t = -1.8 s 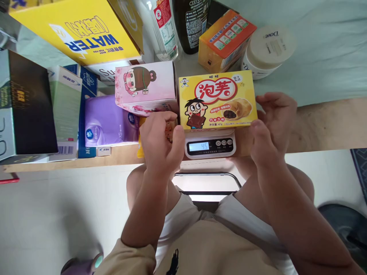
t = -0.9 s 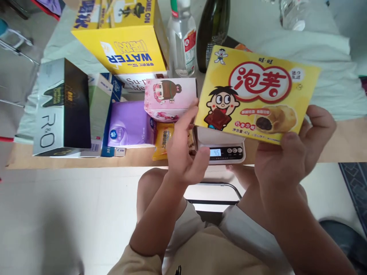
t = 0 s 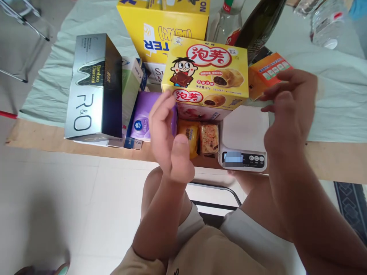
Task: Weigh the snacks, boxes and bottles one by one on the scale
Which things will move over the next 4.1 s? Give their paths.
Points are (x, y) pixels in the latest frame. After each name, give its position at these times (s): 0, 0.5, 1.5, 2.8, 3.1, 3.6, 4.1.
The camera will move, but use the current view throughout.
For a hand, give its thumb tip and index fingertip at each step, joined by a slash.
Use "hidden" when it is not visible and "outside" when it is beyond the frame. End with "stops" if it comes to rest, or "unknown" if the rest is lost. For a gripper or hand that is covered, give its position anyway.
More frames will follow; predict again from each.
white Dove jar: (309, 89) (309, 89) (322, 88) (286, 119) (286, 119) (286, 119) (275, 121)
left hand: (184, 137)/(183, 102) (282, 146)/(285, 132) (308, 65)/(313, 83) (266, 155)/(263, 113) (266, 153)/(250, 108) (263, 151)/(262, 110) (279, 155)/(256, 111)
right hand: (273, 101)/(273, 78) (312, 111)/(321, 100) (286, 107)/(317, 86) (307, 143)/(299, 104) (324, 140)/(311, 104) (303, 148)/(295, 113) (257, 151)/(285, 112)

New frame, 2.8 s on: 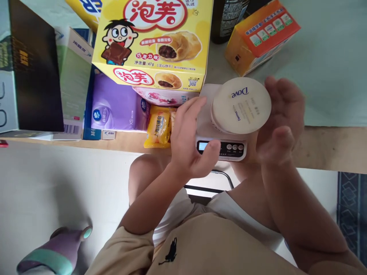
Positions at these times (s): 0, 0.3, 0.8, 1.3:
left hand: (217, 152)/(216, 100) (209, 152)/(206, 93) (212, 148)/(213, 96) (244, 149)/(224, 95)
right hand: (276, 135)/(278, 82) (295, 133)/(292, 83) (272, 140)/(273, 95) (226, 143)/(261, 94)

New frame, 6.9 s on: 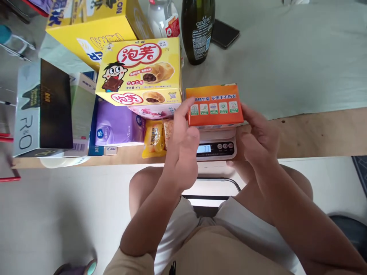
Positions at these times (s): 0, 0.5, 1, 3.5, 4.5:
orange soap pack: (214, 108) (210, 106) (210, 106) (99, 28) (107, 23)
left hand: (193, 130)/(198, 100) (180, 131)/(187, 135) (182, 129)/(184, 130) (3, 39)/(80, 31) (4, 44)/(60, 36)
right hand: (240, 136)/(236, 106) (243, 127)/(245, 109) (243, 125)/(245, 111) (130, 61)/(130, 24) (204, 54)/(198, 38)

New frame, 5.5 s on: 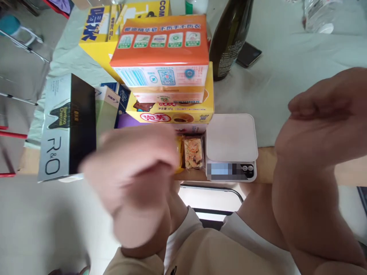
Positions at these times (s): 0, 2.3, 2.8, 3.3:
orange soap pack: (162, 57) hidden (268, 127) (269, 130)

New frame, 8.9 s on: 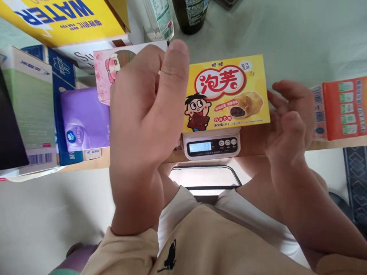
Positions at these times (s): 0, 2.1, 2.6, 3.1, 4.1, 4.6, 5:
yellow cream puff snack box: (226, 93) (226, 93) outside outside (351, 95) stops
orange soap pack: (341, 110) (341, 110) (341, 110) (349, 109) (332, 125) stops
pink cartoon girl box: (115, 75) (115, 75) (115, 75) (115, 75) (115, 75) (115, 75) (156, 81)
left hand: (178, 45)/(180, 97) outside/(328, 158) outside (338, 140)/(358, 88) outside (36, 13)/(85, 44) unknown
right hand: (284, 116)/(277, 85) outside outside outside unknown

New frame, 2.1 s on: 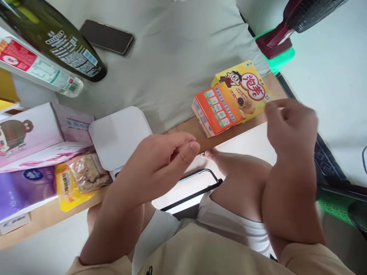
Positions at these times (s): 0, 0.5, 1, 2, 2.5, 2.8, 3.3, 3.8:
orange soap pack: (217, 110) (217, 110) (224, 112) (225, 123) stops
pink cartoon girl box: (37, 137) (37, 137) (37, 137) (37, 137) (37, 137) (91, 126) (99, 103) (144, 114)
left hand: (202, 139)/(187, 165) (224, 122)/(232, 121) (230, 135)/(216, 98) (197, 131)/(194, 122) outside unknown
right hand: (269, 105)/(264, 108) (254, 102)/(261, 85) (259, 109)/(264, 91) unknown

